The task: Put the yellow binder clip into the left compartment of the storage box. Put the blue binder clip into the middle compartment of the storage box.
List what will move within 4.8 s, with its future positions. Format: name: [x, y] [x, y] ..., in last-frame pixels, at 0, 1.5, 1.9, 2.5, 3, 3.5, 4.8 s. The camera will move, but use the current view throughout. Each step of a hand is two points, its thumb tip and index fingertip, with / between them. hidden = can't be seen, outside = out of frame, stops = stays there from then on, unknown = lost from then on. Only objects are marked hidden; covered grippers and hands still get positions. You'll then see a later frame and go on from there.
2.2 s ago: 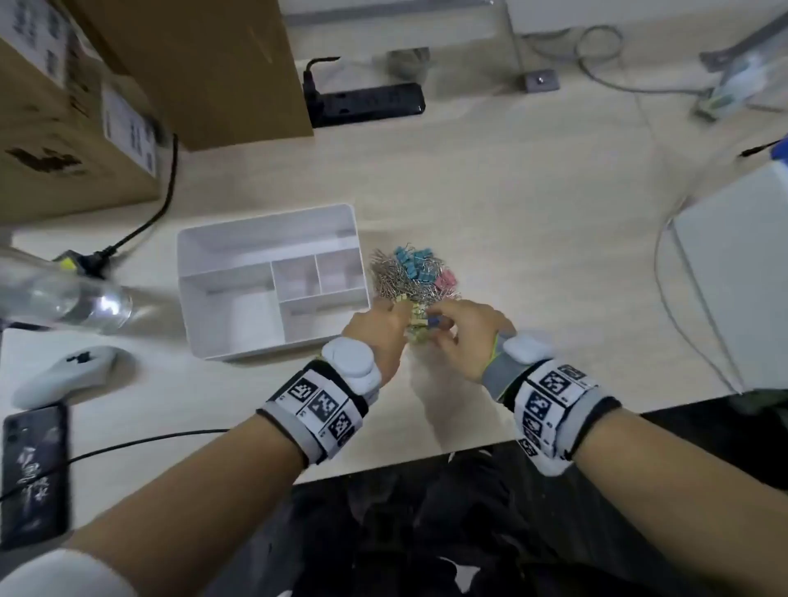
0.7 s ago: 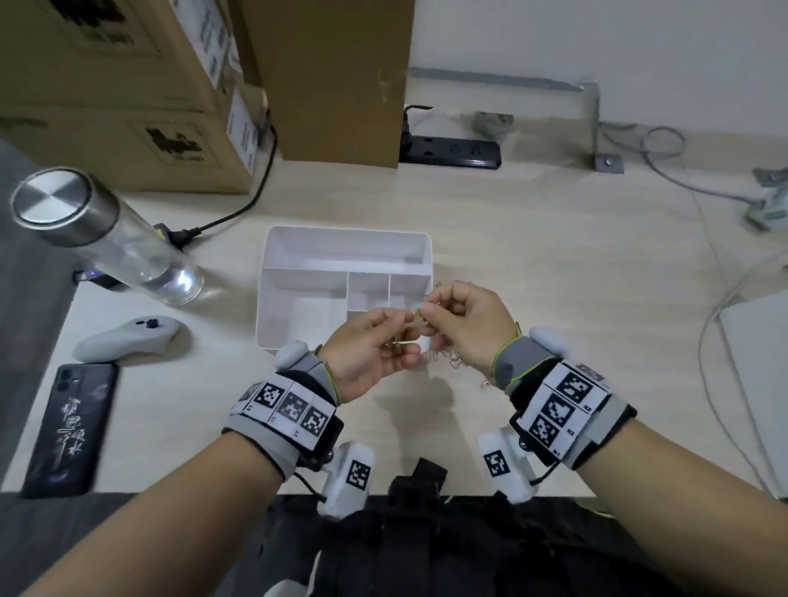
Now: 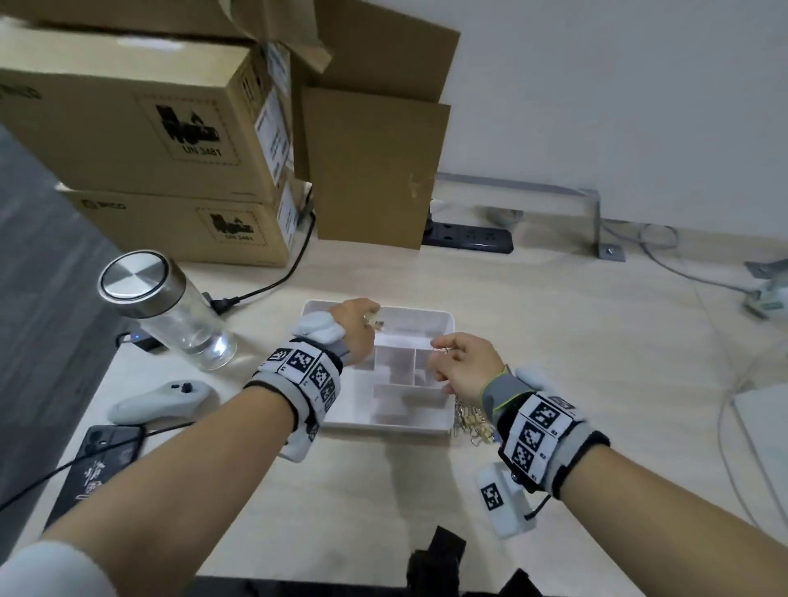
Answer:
yellow binder clip: hidden [481, 437] [462, 396] [431, 345] [417, 345] [404, 344] [404, 344]
left hand: [366, 324]/[380, 312] [480, 415]/[496, 407] [462, 385]/[482, 389] [446, 327]/[446, 339] [461, 351]/[458, 337] [486, 378]/[502, 369] [503, 348]/[516, 354]
right hand: [433, 357]/[431, 346] [507, 447]/[504, 438] [489, 436]/[490, 440] [496, 381]/[493, 374] [552, 411]/[550, 406] [545, 417]/[539, 407] [511, 346]/[513, 346]

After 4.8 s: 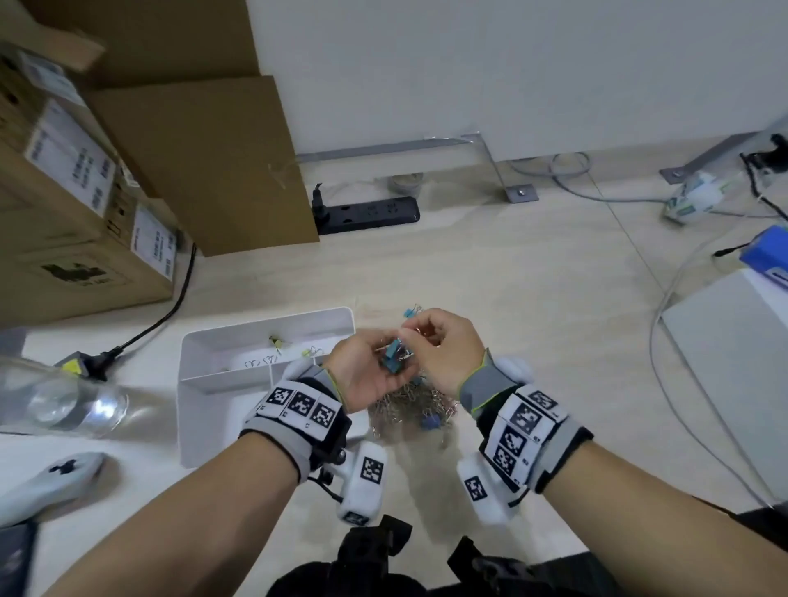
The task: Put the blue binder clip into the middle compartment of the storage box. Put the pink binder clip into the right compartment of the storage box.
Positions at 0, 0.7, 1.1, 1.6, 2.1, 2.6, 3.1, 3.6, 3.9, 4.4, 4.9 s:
teal-blue binder clips: [393, 354] [369, 360] [382, 358] [374, 384] [368, 371] [252, 327] [290, 363] [298, 386] stops
left hand: [398, 335]/[417, 336] [361, 323]/[391, 335] [376, 317]/[403, 333] [381, 344]/[393, 363] [354, 326]/[391, 347] [244, 299]/[251, 317] [293, 324]/[298, 344] [297, 359]/[302, 356] [227, 312]/[242, 312] [392, 407]/[396, 401] [434, 421]/[428, 420]
right hand: [402, 332]/[403, 332] [415, 312]/[405, 308] [406, 319]/[402, 314] [414, 372]/[411, 364] [379, 360]/[380, 361] [384, 377]/[384, 372] [377, 374]/[376, 369] [392, 367]/[390, 365] [425, 366]/[424, 364] [467, 396]/[465, 390] [461, 421]/[456, 411]

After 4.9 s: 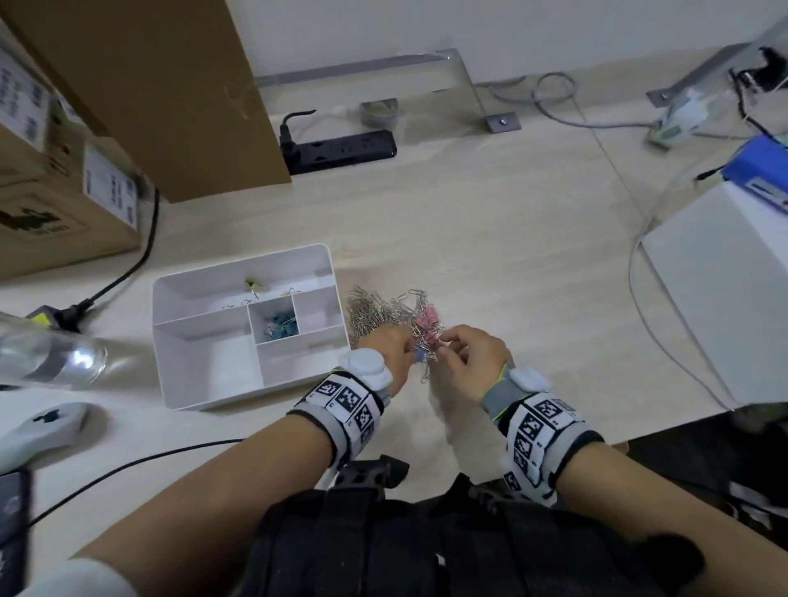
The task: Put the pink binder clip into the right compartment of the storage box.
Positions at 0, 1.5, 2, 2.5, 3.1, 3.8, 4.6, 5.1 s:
dark blue binder clip: [421, 353] [312, 320] [312, 320] hidden hidden hidden hidden hidden
pink binder clips: [427, 322] [431, 337] [387, 324] [365, 323] [272, 328] [199, 354] [187, 362] [194, 355]
left hand: [417, 352]/[411, 351] [395, 346]/[397, 351] [382, 323]/[380, 310] [348, 313]/[349, 315] [242, 323]/[248, 325] [168, 357]/[168, 341] [155, 364]/[154, 356] [156, 363]/[159, 349]
right hand: [443, 350]/[439, 341] [424, 320]/[424, 322] [385, 316]/[380, 322] [361, 305]/[357, 314] [278, 330]/[271, 316] [204, 336]/[189, 324] [179, 328]/[182, 333] [192, 359]/[178, 355]

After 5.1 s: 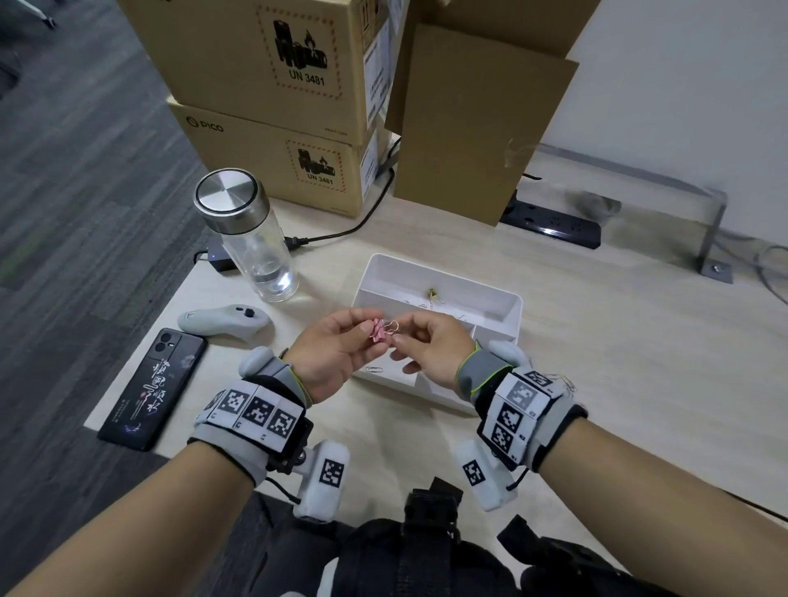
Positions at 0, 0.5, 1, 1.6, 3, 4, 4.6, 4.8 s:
pink binder clips: [380, 330] [401, 340] [403, 337] [404, 333] hidden hidden hidden hidden
pink binder clips: hidden hidden hidden hidden hidden [583, 411] [567, 415] [553, 395]
left hand: [371, 325]/[381, 316] [402, 331]/[402, 329] [411, 325]/[419, 342] [425, 333]/[422, 339] [489, 376]/[485, 377] [557, 422]/[558, 422] [569, 422]/[583, 415] [557, 404]/[568, 409]
right hand: [394, 336]/[386, 327] [417, 322]/[413, 331] [429, 315]/[419, 322] [431, 312]/[433, 319] [540, 373]/[539, 379] [568, 439]/[578, 443] [584, 413]/[582, 418] [606, 404]/[605, 394]

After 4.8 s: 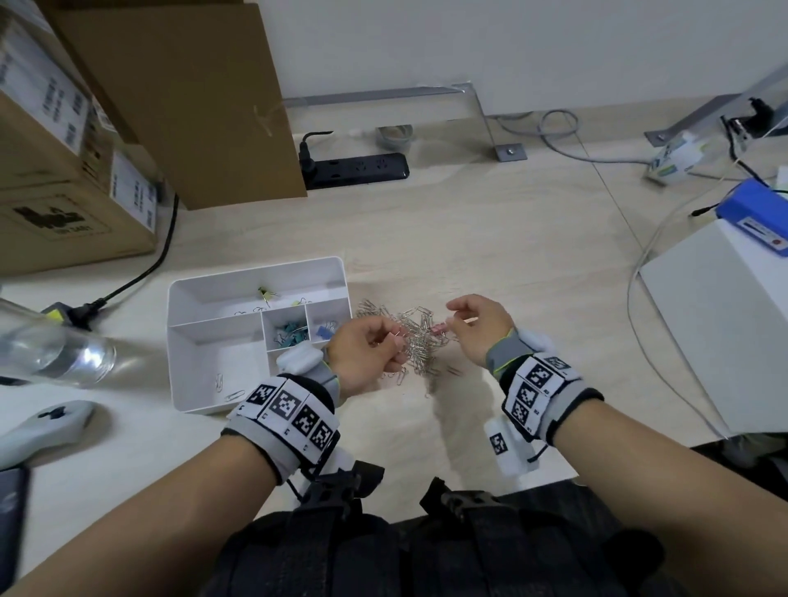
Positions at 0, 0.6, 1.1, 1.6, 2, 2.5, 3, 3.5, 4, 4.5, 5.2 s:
pink binder clips: [398, 332] [386, 328] [374, 324] [347, 310] [342, 310] [344, 313] [325, 327] [258, 346] [191, 364] [317, 346] [293, 325]
left hand: [398, 340]/[403, 340] [384, 341]/[385, 348] [372, 328]/[376, 324] [339, 298]/[334, 302] [338, 313]/[332, 303] [349, 324]/[338, 323] [313, 327]/[312, 336] [246, 332]/[249, 339] [174, 354]/[172, 357] [311, 343]/[313, 349] [287, 326]/[294, 313]
right hand: [448, 315]/[445, 306] [437, 314]/[435, 321] [375, 319]/[380, 320] [334, 325]/[346, 288] [345, 301]/[341, 294] [345, 302]/[337, 300] [326, 312]/[316, 317] [327, 333]/[316, 340] [257, 350]/[243, 354] [316, 358]/[311, 342] [278, 356]/[297, 337]

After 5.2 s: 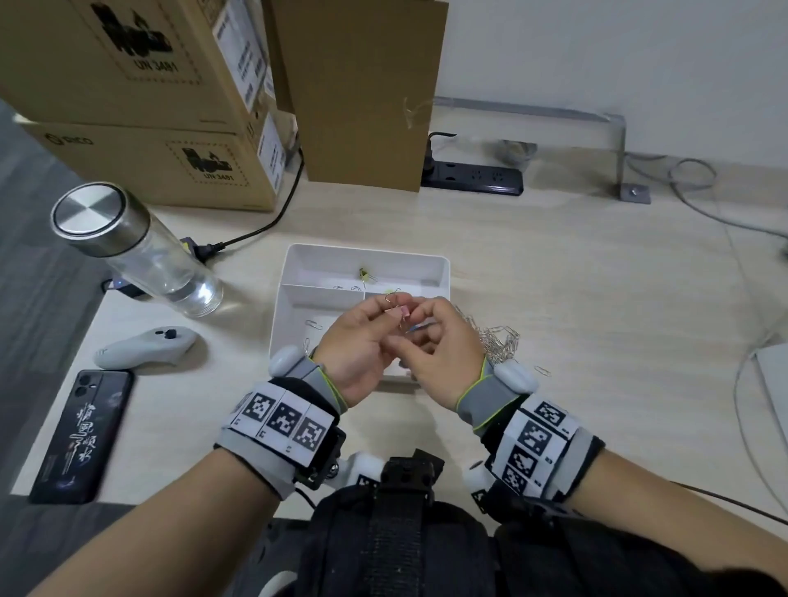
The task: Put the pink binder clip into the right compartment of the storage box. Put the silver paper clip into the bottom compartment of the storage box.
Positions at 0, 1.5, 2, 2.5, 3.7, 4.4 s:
pink binder clips: [403, 314] [405, 357] hidden hidden [422, 342] [422, 342]
pile of silver paper clips: [494, 342] [494, 342] [494, 342] [494, 342] [494, 342] [462, 341]
left hand: [401, 313]/[411, 303] [395, 354]/[409, 365] [307, 301]/[318, 307] [383, 346]/[382, 349] [288, 267]/[288, 269] [314, 322]/[301, 293]
right hand: [387, 340]/[409, 327] [416, 332]/[416, 335] [391, 362]/[387, 362] [438, 320]/[431, 324] [504, 371]/[513, 348] [435, 370]/[450, 321]

